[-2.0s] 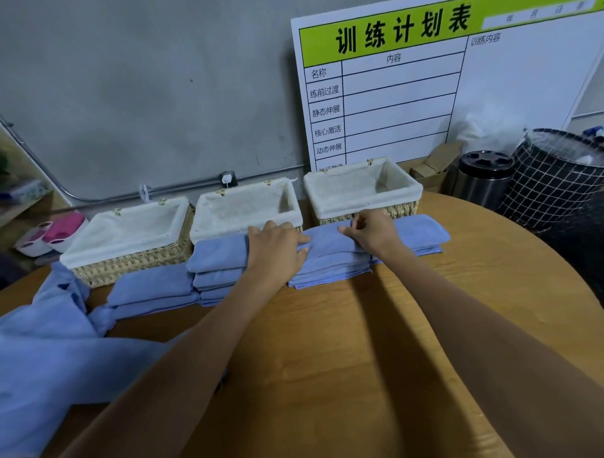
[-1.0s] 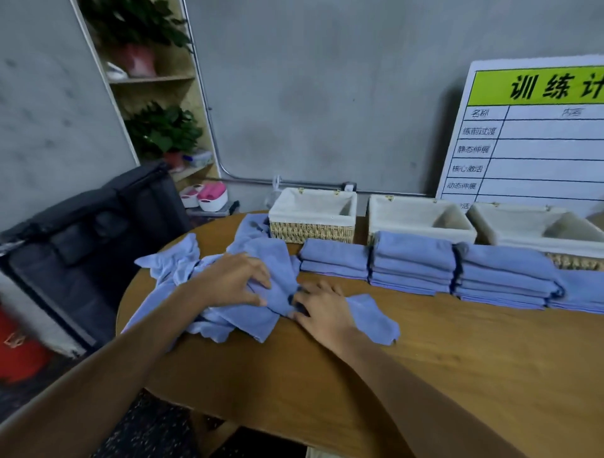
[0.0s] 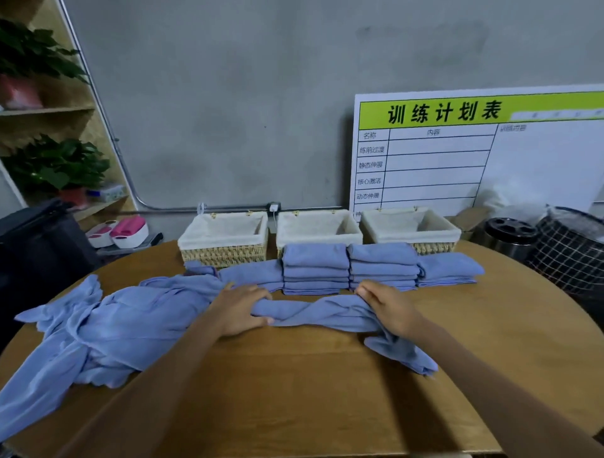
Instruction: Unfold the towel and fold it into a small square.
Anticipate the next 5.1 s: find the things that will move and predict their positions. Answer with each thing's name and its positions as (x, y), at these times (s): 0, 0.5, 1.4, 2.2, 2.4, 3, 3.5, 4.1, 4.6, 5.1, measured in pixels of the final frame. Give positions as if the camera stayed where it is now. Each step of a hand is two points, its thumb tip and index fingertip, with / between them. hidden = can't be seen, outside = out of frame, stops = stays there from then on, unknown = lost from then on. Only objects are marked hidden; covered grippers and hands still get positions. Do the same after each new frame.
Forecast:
blue towel: (316, 312) (301, 296) (307, 344) (296, 284) (289, 280) (307, 281) (307, 274) (358, 361) (356, 383) (352, 379)
left hand: (274, 317)/(272, 303) (211, 294)/(206, 288) (270, 332)/(267, 333) (241, 230)/(224, 233) (237, 205)/(215, 210) (208, 175)/(184, 180) (105, 144)/(87, 159) (267, 291)/(247, 289) (273, 318)/(269, 311) (257, 307)/(257, 309)
right hand: (360, 289)/(368, 305) (388, 295)/(389, 294) (340, 334)/(344, 328) (363, 239)/(371, 254) (373, 219)/(384, 230) (414, 178)/(449, 199) (470, 137)/(507, 160) (425, 270)/(463, 277) (413, 295)/(429, 297) (410, 295)/(415, 296)

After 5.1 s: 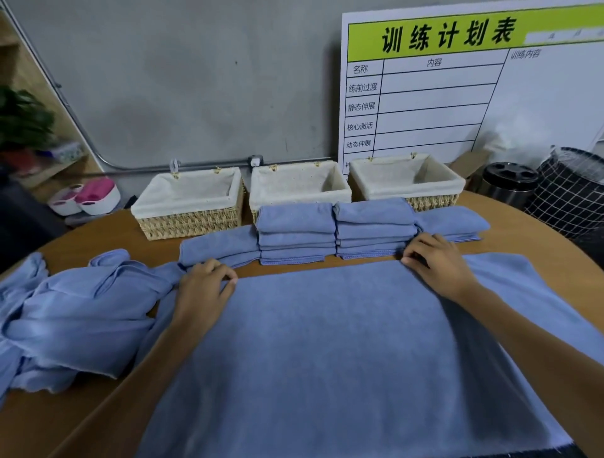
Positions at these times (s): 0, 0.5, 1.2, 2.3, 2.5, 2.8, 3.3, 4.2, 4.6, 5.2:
blue towel: (340, 354) (336, 351) (336, 345) (333, 318) (332, 317) (332, 318) (337, 304) (342, 305) (335, 306) (339, 310)
left hand: (231, 282)/(231, 284) (236, 272)/(233, 277) (240, 297)/(233, 299) (212, 347)/(208, 345) (213, 350)/(209, 342) (203, 360)/(205, 355) (215, 340)/(215, 332) (197, 388)/(209, 373) (220, 347)/(229, 319) (225, 349)/(214, 301)
right hand: (406, 259)/(410, 259) (402, 251)/(406, 255) (406, 277)/(409, 274) (443, 317)/(449, 316) (443, 317)/(450, 312) (455, 332)/(461, 329) (445, 308)/(451, 307) (495, 326)/(513, 347) (404, 315)/(404, 310) (383, 326)/(377, 285)

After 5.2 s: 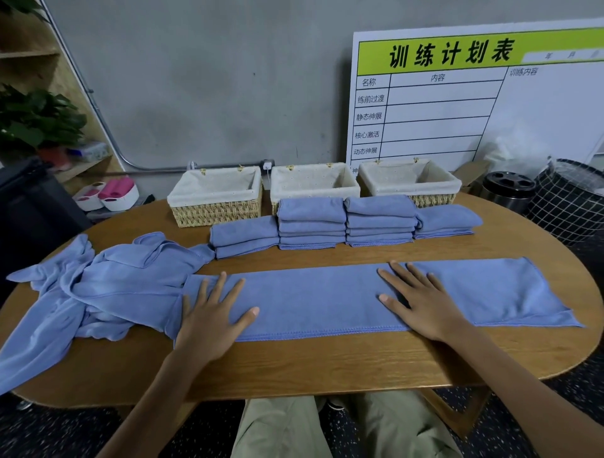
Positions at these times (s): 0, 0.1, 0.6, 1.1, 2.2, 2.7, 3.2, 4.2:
blue towel: (340, 299) (340, 299) (340, 299) (340, 299) (319, 305) (327, 295) (334, 291) (334, 298)
left hand: (255, 310)/(241, 276) (253, 311)/(239, 276) (321, 295)/(309, 266) (394, 306)/(384, 271) (519, 278)/(522, 264) (536, 269)/(525, 254) (553, 256)/(550, 248) (312, 149)/(346, 182)
right hand: (386, 297)/(382, 266) (387, 297)/(382, 266) (415, 293)/(408, 263) (459, 295)/(457, 267) (554, 277)/(565, 287) (570, 292)/(585, 299) (545, 279)/(570, 298) (348, 234)/(357, 246)

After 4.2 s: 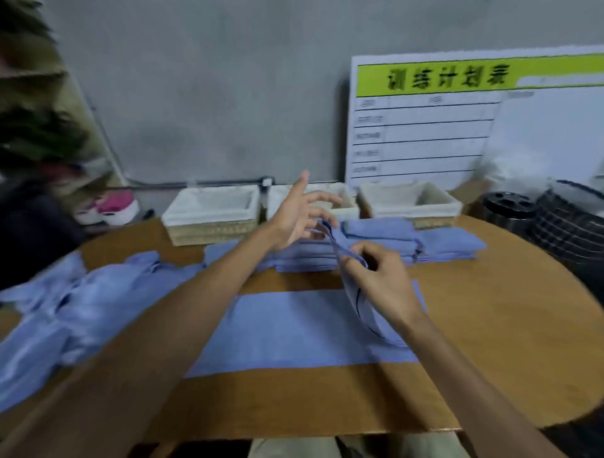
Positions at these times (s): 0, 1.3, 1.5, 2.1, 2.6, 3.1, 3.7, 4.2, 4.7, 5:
blue towel: (330, 326) (278, 328) (278, 328) (319, 326) (380, 319) (346, 312) (321, 309) (322, 325) (323, 320) (324, 316)
left hand: (308, 173)/(342, 206) (256, 319)/(250, 286) (245, 320)/(240, 285) (358, 281)/(359, 269) (442, 277)/(448, 269) (354, 228)/(371, 228) (273, 256)/(291, 274) (320, 299)/(312, 272) (311, 310)/(299, 279) (320, 271)/(312, 260)
right hand: (344, 260)/(353, 273) (304, 309)/(310, 281) (320, 305)/(324, 280) (381, 298)/(394, 301) (453, 308)/(466, 291) (379, 282)/(390, 249) (263, 321)/(276, 316) (330, 305)/(338, 277) (339, 313)/(361, 305) (348, 291)/(350, 289)

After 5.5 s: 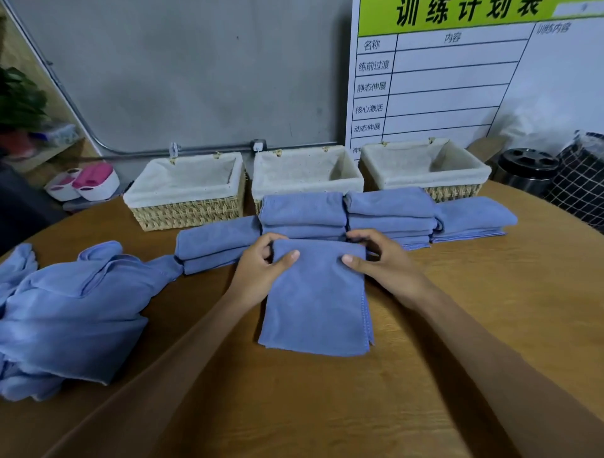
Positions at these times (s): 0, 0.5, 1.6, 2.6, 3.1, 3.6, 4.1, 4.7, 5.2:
blue towel: (316, 296) (305, 297) (304, 284) (309, 307) (205, 217) (205, 227) stops
left hand: (298, 253)/(291, 248) (275, 279)/(263, 241) (280, 292)/(274, 249) (295, 310)/(291, 270) (194, 206)/(179, 198) (203, 221)/(188, 221) (207, 222)/(192, 228) (205, 223)/(194, 231) (205, 221)/(191, 226)
right hand: (343, 259)/(346, 238) (345, 264)/(344, 234) (347, 264)/(341, 250) (324, 290)/(329, 278) (240, 200)/(255, 187) (237, 211)/(236, 206) (238, 205)/(236, 205) (241, 212)/(242, 215) (244, 213)/(244, 218)

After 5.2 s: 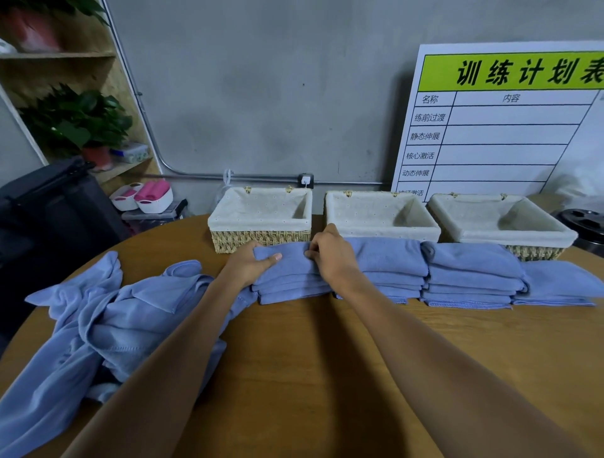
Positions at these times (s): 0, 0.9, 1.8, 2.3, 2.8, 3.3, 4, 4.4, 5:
blue towel: (286, 259) (287, 259) (273, 267) (273, 267) (273, 267) (273, 267) (273, 267) (273, 267) hidden
blue towel: (146, 319) (146, 319) (146, 319) (162, 338) (156, 287) (358, 225) (470, 330) (458, 286) (518, 236)
left hand: (281, 252)/(266, 254) (281, 252)/(265, 248) (143, 286)/(146, 284) (154, 295)/(155, 294) (182, 163)/(190, 134) outside (340, 52)/(262, 72) (319, 28)/(241, 40) (254, 61)/(221, 80)
right hand: (318, 249)/(317, 253) (315, 247)/(314, 248) (247, 277)/(255, 279) (180, 295)/(191, 293) (165, 107)/(181, 136) (398, 100)/(388, 163) (547, 240)/(558, 282) (565, 226)/(535, 272) outside

